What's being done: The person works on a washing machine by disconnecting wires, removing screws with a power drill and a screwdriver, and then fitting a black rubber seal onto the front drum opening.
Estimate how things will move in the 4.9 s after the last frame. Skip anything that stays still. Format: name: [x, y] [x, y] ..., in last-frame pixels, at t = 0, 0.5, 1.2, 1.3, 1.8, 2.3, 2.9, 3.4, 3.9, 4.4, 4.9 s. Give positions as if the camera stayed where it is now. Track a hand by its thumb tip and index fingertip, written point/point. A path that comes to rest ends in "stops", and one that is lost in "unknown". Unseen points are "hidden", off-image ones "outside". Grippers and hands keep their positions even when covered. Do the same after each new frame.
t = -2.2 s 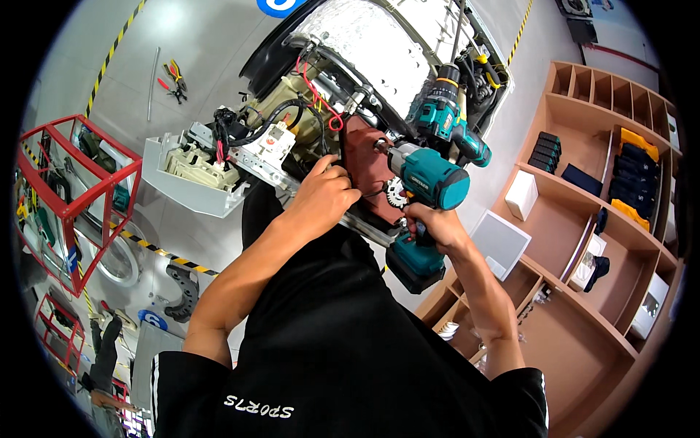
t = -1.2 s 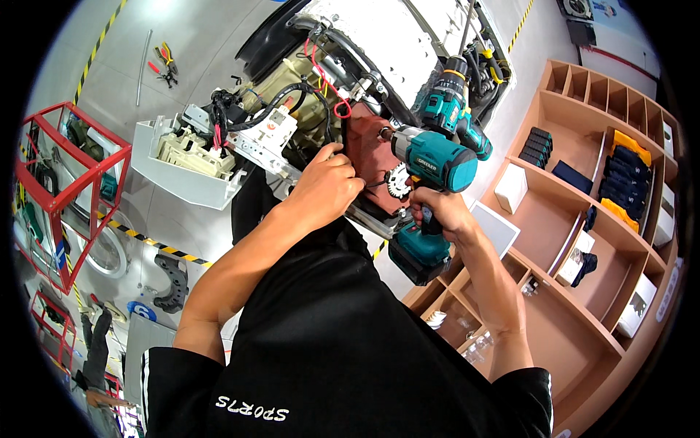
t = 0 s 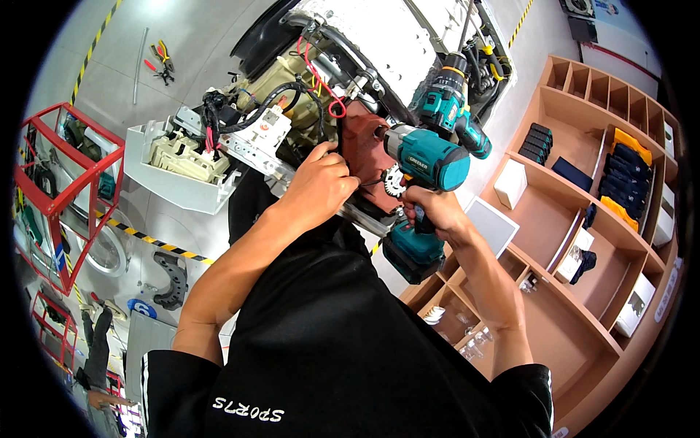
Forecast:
teal cordless impact wrench: [425, 173] [424, 172] [450, 184] [464, 189] [457, 212] [452, 212] [454, 211] [455, 209] [451, 207] [443, 244] [412, 260]
right hand: [404, 195]/[403, 187] [402, 195]/[404, 196] [428, 204]/[428, 202] [439, 209]/[438, 209] [442, 218]/[436, 211] [436, 219]/[431, 210] [436, 218]/[434, 213] [439, 217]/[433, 212] [437, 217]/[427, 207] [427, 256]/[419, 240] [393, 263]/[390, 252]

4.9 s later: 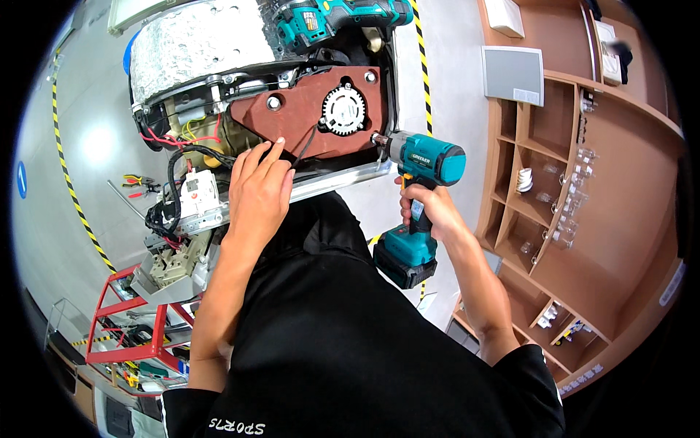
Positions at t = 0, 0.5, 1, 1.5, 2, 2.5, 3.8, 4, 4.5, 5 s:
teal cordless impact wrench: [424, 175] [422, 176] [425, 174] [431, 175] [430, 171] [429, 170] [462, 205] [443, 206] [419, 207] [420, 185]
right hand: [405, 193]/[399, 181] [406, 196]/[402, 181] [404, 190]/[401, 182] [414, 187]/[408, 182] [413, 188]/[410, 183] [410, 189]/[408, 182] [444, 211]/[442, 197] [431, 213]/[430, 204] [411, 218]/[410, 217] [414, 197]/[415, 197]

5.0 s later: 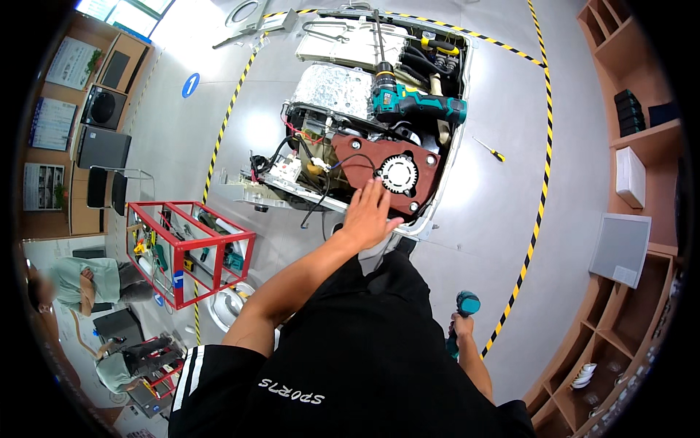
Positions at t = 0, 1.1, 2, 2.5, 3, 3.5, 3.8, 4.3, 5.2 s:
teal cordless impact wrench: [465, 309] [458, 299] [343, 290] [142, 222] [162, 214] [159, 248] [155, 267] [163, 276] [159, 271]
teal cordless drill with long bit: [399, 102] [399, 102] [399, 102] [399, 102] [399, 102] [444, 115] [442, 112] [318, 54] [164, 253]
left hand: [398, 221]/[385, 191] [353, 282]/[350, 279] [226, 284]/[232, 282] [163, 227]/[176, 205] [176, 212]/[180, 210] [168, 259]/[163, 253] [166, 277]/[159, 271] [166, 285]/[160, 282] [163, 278]/[158, 278]
right hand: [453, 317]/[454, 318] [446, 312]/[447, 312] [322, 308]/[329, 306] [157, 240]/[153, 205] [434, 116]/[422, 86] [482, 134]/[484, 117] [481, 133]/[488, 114] [374, 76]/[388, 48] [176, 252]/[176, 241]

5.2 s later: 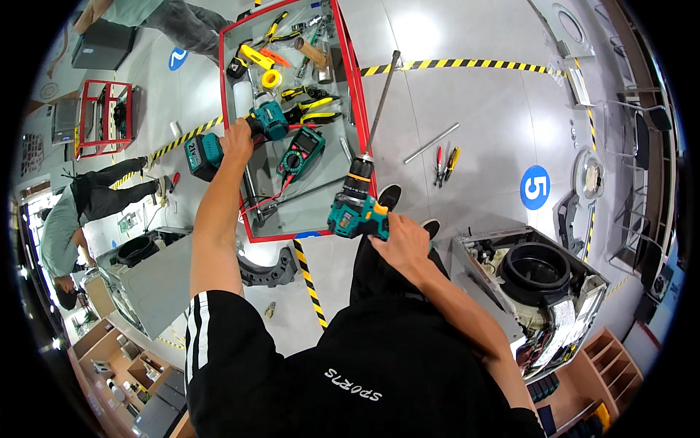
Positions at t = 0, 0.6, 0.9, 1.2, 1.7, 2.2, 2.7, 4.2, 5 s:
teal cordless impact wrench: [258, 127] [260, 128] [258, 131] [261, 135] [261, 138] [256, 131] [219, 166] stops
teal cordless drill with long bit: [355, 211] [325, 189] [329, 185] [324, 183] [322, 178] [341, 200] stops
left hand: [251, 136]/[242, 126] [248, 139]/[242, 122] [250, 144]/[242, 125] [250, 147]/[244, 123] [255, 149]/[248, 125] [252, 133]/[243, 118] [470, 117]/[470, 111] [586, 72]/[580, 66] [555, 48]/[548, 48]
right hand: [376, 237]/[392, 222] [335, 220]/[354, 207] [337, 217]/[353, 205] [331, 215]/[348, 201] [335, 214]/[350, 200] [416, 216]/[421, 208] [504, 216]/[494, 214] [542, 217]/[536, 218] [584, 192]/[579, 191]

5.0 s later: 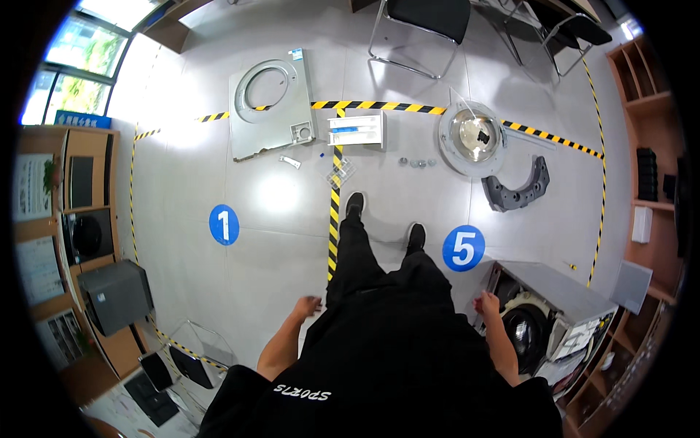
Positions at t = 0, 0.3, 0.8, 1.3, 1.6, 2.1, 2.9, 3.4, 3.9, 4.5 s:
left hand: [320, 298]/[320, 301] [275, 193]/[281, 195] [290, 222]/[289, 226] [300, 205]/[299, 208] [302, 224]/[298, 224] [323, 219]/[321, 219] [312, 228]/[310, 229] [327, 230]/[324, 229] [406, 232]/[400, 230] [478, 240]/[470, 237]
right hand: [483, 291]/[479, 296] [444, 315]/[441, 316] [408, 326]/[406, 325] [368, 336]/[366, 334] [346, 341]/[343, 341] [359, 338]/[354, 335] [365, 341]/[361, 338] [356, 344]/[351, 342] [397, 351]/[388, 347] [483, 374]/[480, 368]

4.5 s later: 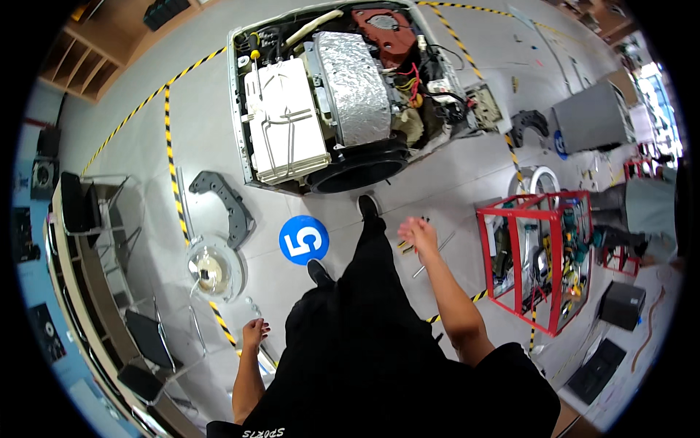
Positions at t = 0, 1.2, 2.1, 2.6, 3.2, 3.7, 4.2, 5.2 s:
left hand: [261, 319]/[264, 321] [306, 307]/[307, 308] [388, 352]/[393, 347] [377, 383]/[380, 377] [352, 410]/[354, 407] [327, 382]/[328, 380] [320, 368]/[318, 367] [317, 357]/[311, 356]
right hand: [410, 218]/[405, 220] [391, 152]/[391, 157] [398, 136]/[401, 141] [273, 275]/[276, 272] [274, 361]/[275, 358] [297, 352]/[296, 352] stops

